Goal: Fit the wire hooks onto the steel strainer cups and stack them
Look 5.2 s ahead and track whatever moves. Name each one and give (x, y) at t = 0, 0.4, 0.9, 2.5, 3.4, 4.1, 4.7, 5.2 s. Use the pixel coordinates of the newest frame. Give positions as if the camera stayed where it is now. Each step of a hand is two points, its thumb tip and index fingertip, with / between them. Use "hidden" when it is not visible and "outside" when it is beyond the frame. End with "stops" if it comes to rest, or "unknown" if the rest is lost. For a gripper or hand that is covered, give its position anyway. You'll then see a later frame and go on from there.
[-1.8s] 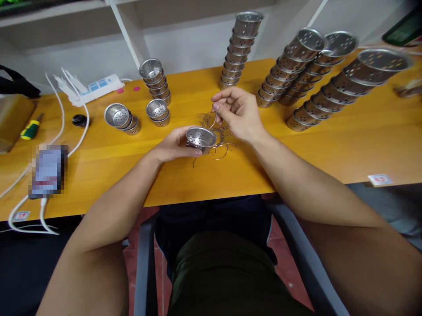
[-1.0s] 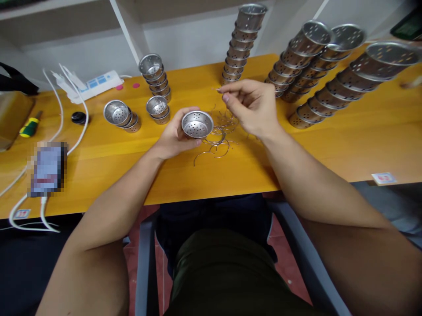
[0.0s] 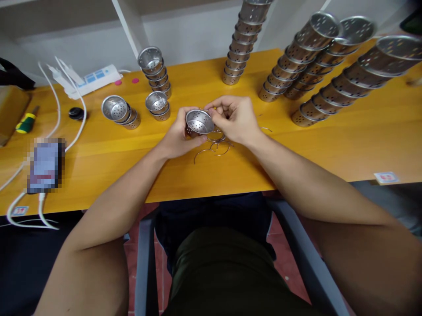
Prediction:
perforated steel strainer cup: (199, 123) (198, 125) (196, 126) hidden (153, 97) (155, 97) (157, 97) (153, 94)
curved wire hook: (205, 111) (204, 116) (206, 123) hidden hidden hidden hidden hidden
right hand: (198, 115)/(205, 111) (197, 118)/(204, 118) (204, 138)/(208, 125) (205, 114)/(203, 105) (203, 115)/(202, 111) (203, 115)/(203, 114) (203, 117)/(203, 119) (202, 119)/(203, 120)

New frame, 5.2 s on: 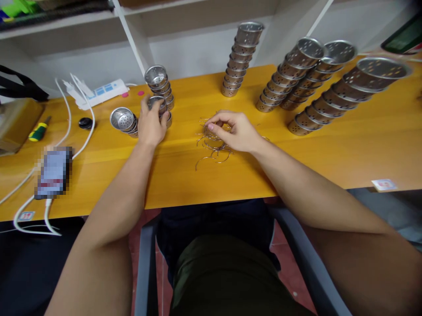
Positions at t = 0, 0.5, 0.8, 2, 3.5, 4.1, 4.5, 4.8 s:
perforated steel strainer cup: (158, 105) (159, 106) (148, 106) stops
perforated steel strainer cup: (156, 77) (156, 77) (156, 77) (156, 78) (192, 120) (187, 117) stops
perforated steel strainer cup: hidden hidden hidden (160, 88) (183, 131) (177, 126) stops
left hand: (171, 116)/(163, 102) (179, 117)/(157, 98) (196, 123)/(183, 101) (191, 142)/(187, 127) (202, 137)/(191, 112) (198, 135)/(182, 106) (197, 134)/(181, 104) (194, 136)/(183, 107)
right hand: (204, 128)/(205, 129) (204, 128)/(205, 130) (204, 128)/(205, 130) (162, 92)/(158, 77) (192, 136)/(195, 127) (213, 131)/(214, 133) (214, 132)/(213, 131) (218, 122)/(215, 121)

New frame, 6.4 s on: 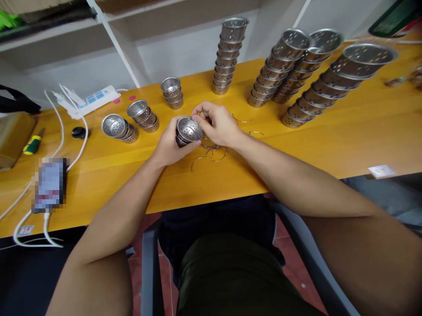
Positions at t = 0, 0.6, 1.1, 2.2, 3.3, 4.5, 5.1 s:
perforated steel strainer cup: (189, 130) (190, 129) (182, 129) (180, 125) (200, 104) hidden hidden
perforated steel strainer cup: (182, 140) (183, 139) (176, 137) (174, 135) (186, 135) (174, 118) (174, 120)
curved wire hook: (194, 118) (194, 119) (194, 126) (191, 122) hidden hidden hidden
curved wire hook: hidden hidden hidden hidden hidden (210, 129) (210, 119)
left hand: (200, 146)/(188, 120) (203, 148)/(189, 119) (197, 137)/(187, 128) (193, 133)/(183, 121) (198, 151)/(181, 113) (186, 130)/(167, 105) (187, 134)/(170, 108)
right hand: (186, 118)/(191, 120) (186, 116)/(190, 119) (188, 129)/(193, 127) (185, 128)/(187, 122) (194, 120)/(194, 95) (214, 135)/(214, 136) (204, 121)/(212, 118)

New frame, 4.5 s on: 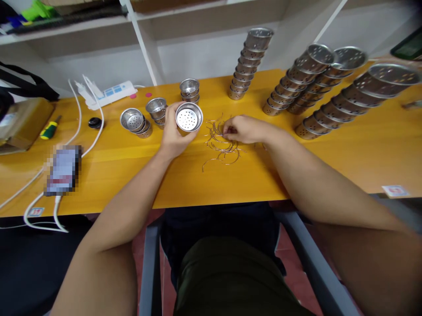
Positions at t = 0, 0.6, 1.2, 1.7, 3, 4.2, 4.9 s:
perforated steel strainer cup: (189, 118) (190, 119) (194, 123) (199, 128) stops
curved wire hook: (222, 132) (225, 122) (221, 105) (213, 110) (209, 119) (209, 127) (208, 127)
left hand: (200, 131)/(184, 104) (200, 135)/(186, 107) (204, 140)/(192, 109) (207, 146)/(198, 118) (207, 144)/(196, 117) (207, 143)/(200, 122) (206, 144)/(199, 120)
right hand: (226, 138)/(226, 139) (220, 123)/(226, 121) (227, 100)/(232, 108) (214, 109)/(213, 114) (203, 123)/(208, 125) (209, 141)/(208, 131) (208, 141)/(208, 132)

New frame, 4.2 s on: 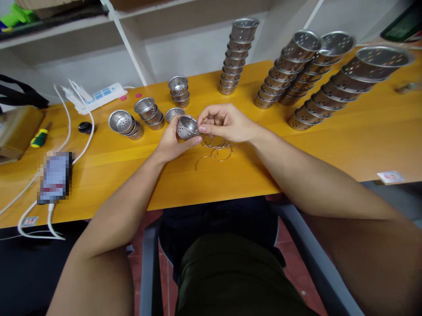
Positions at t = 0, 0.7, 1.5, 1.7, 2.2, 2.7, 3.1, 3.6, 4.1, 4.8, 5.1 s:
perforated steel strainer cup: (188, 128) (187, 127) (185, 123) (191, 126) (176, 106) (174, 110) stops
perforated steel strainer cup: (178, 85) (178, 85) (178, 85) (178, 85) (178, 85) (178, 85) (180, 87) (189, 72) (190, 124) stops
left hand: (199, 141)/(191, 120) (198, 142)/(190, 118) (197, 140)/(186, 113) (202, 144)/(190, 115) (205, 151)/(204, 138) (205, 150)/(203, 138) (202, 146)/(201, 135) (200, 146)/(199, 133) (200, 140)/(187, 110) (198, 137)/(182, 110) (199, 139)/(183, 109)
right hand: (197, 139)/(198, 128) (196, 139)/(198, 130) (189, 144)/(187, 129) (190, 144)/(188, 112) (171, 114)/(175, 110) (169, 105)/(174, 99) (185, 95)/(184, 90) (174, 74)/(188, 83) (203, 134)/(193, 121) (226, 123)/(224, 124) (229, 130)/(228, 130)

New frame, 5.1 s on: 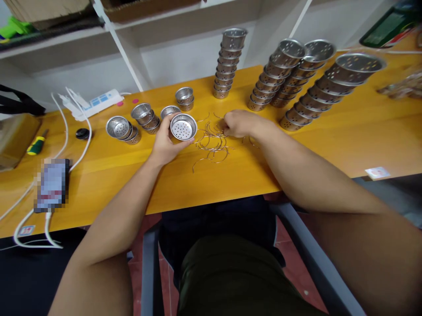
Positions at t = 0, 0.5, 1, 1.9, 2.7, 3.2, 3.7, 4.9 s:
perforated steel strainer cup: (183, 128) (182, 126) (184, 126) (191, 131) (191, 135) (185, 134) (186, 134) (189, 134)
curved wire hook: (222, 128) (214, 120) (205, 114) (199, 121) (196, 126) (194, 131) (193, 134) hidden
left hand: (196, 142)/(180, 114) (194, 140)/(179, 113) (192, 138)/(184, 117) (202, 149)/(190, 117) (205, 145)/(192, 125) (200, 147)/(189, 126) (199, 148)/(190, 126) (200, 152)/(189, 120)
right hand: (225, 133)/(223, 133) (221, 122)/(213, 121) (198, 117)/(198, 114) (195, 124)/(192, 127) (189, 129)/(191, 127) (190, 141)/(195, 133) (189, 146)/(195, 137) (188, 149)/(183, 121)

